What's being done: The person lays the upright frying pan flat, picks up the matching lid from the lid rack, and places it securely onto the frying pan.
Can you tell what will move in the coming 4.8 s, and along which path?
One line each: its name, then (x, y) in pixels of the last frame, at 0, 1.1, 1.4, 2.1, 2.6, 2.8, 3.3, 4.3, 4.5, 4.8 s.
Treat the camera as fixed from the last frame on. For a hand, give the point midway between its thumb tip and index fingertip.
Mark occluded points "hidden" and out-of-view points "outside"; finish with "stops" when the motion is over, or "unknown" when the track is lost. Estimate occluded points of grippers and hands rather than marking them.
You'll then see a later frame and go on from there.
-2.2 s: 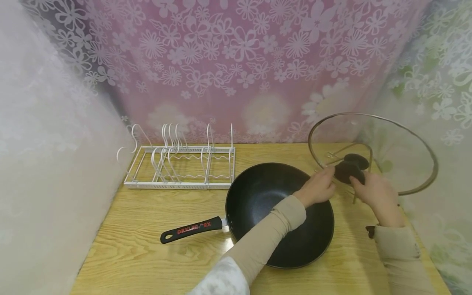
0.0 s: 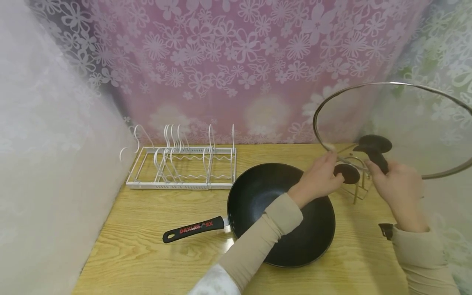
glass pan lid with black handle: (391, 133) (393, 130) (388, 136) (374, 151) (367, 161) (363, 164) (354, 170) (308, 182) (300, 186) (291, 193)
left hand: (344, 160) (315, 169) (299, 174) (269, 183) (249, 192) (245, 199) (232, 212) (226, 223) stops
right hand: (379, 171) (381, 178) (375, 185) (367, 204) (361, 221) (357, 223) (355, 224) (333, 218) (323, 212) (317, 210)

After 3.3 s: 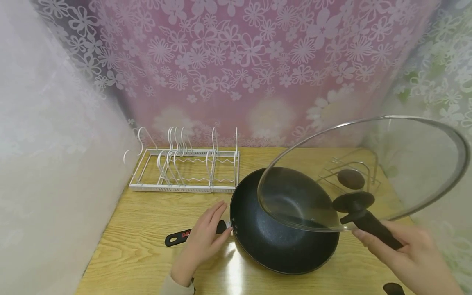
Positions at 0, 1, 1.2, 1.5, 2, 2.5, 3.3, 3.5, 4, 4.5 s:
glass pan lid with black handle: (360, 176) (312, 187) (304, 191) (295, 198) (290, 205) (287, 209) (284, 214) (285, 213) (284, 216) (284, 217)
left hand: (234, 216) (229, 227) (227, 227) (227, 227) (227, 227) (228, 227) (227, 227) (227, 227) (227, 228) (220, 229)
right hand: (361, 231) (338, 224) (328, 218) (321, 216) (311, 204) (305, 206) (300, 209) stops

